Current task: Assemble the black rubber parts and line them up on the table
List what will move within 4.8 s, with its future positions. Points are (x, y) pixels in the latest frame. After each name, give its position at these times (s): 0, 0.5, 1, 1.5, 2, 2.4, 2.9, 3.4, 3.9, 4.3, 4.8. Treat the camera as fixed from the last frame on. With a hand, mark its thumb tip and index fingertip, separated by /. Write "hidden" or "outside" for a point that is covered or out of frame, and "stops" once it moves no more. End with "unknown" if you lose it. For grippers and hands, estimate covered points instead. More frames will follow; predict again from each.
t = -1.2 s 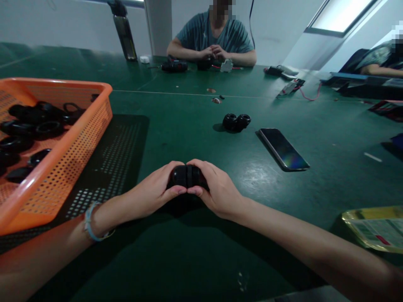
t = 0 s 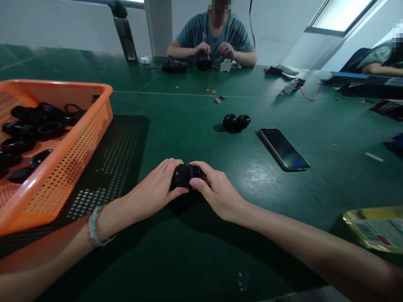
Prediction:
right hand: (188, 178)/(184, 173) (183, 189)/(183, 164) (186, 186)/(183, 167) (185, 181)/(184, 169) (188, 178)/(184, 171) (188, 178)/(184, 174) (181, 191)/(184, 167) (186, 185)/(184, 167) (189, 176)/(186, 169) (189, 173)/(186, 171) (187, 179)/(183, 165)

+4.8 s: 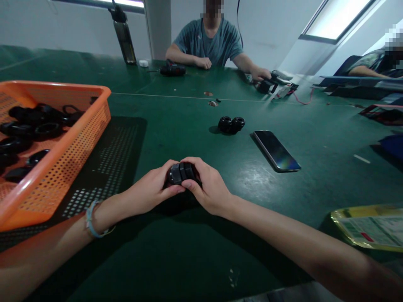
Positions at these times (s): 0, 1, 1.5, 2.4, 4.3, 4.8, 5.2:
black assembled rubber fitting: (181, 173) (182, 178) (182, 172) (255, 119) (236, 126) stops
black threaded fitting body: hidden hidden hidden hidden (40, 164) (44, 157) (35, 127)
left hand: (185, 185)/(183, 173) (185, 185)/(180, 177) (180, 176)/(178, 169) (181, 184)/(186, 171) (1, 162)/(36, 149) (40, 168)/(61, 160) (38, 168)/(57, 159)
right hand: (181, 179)/(178, 166) (187, 166)/(180, 168) (179, 184)/(179, 166) (250, 124)/(258, 115) (28, 182)/(49, 167) (38, 166)/(49, 164) (26, 126)/(22, 124)

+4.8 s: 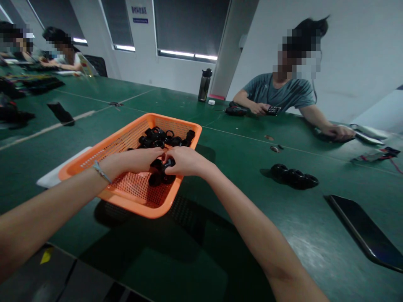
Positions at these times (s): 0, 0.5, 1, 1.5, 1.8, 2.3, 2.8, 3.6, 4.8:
black round cap nut: hidden (155, 164) (163, 142) (244, 201) (240, 200) (236, 197) (237, 196) (242, 200) (244, 209)
black threaded fitting body: (167, 164) (171, 145) (205, 156) (274, 204) (272, 204) (270, 205) (264, 205) (262, 209) (261, 215)
left hand: (158, 168)/(166, 165) (155, 167)/(163, 163) (172, 148)/(168, 139) (249, 212)/(249, 196) (246, 209)/(245, 195) (240, 210)/(243, 180) (242, 207)/(242, 194) (249, 210)/(246, 199) (249, 216)/(249, 206)
right hand: (165, 169)/(166, 168) (170, 145)/(165, 142) (198, 162)/(201, 150) (270, 208)/(272, 197) (267, 208)/(270, 197) (258, 215)/(262, 188) (263, 216)/(261, 199) (265, 223)/(266, 206) (261, 224)/(257, 203)

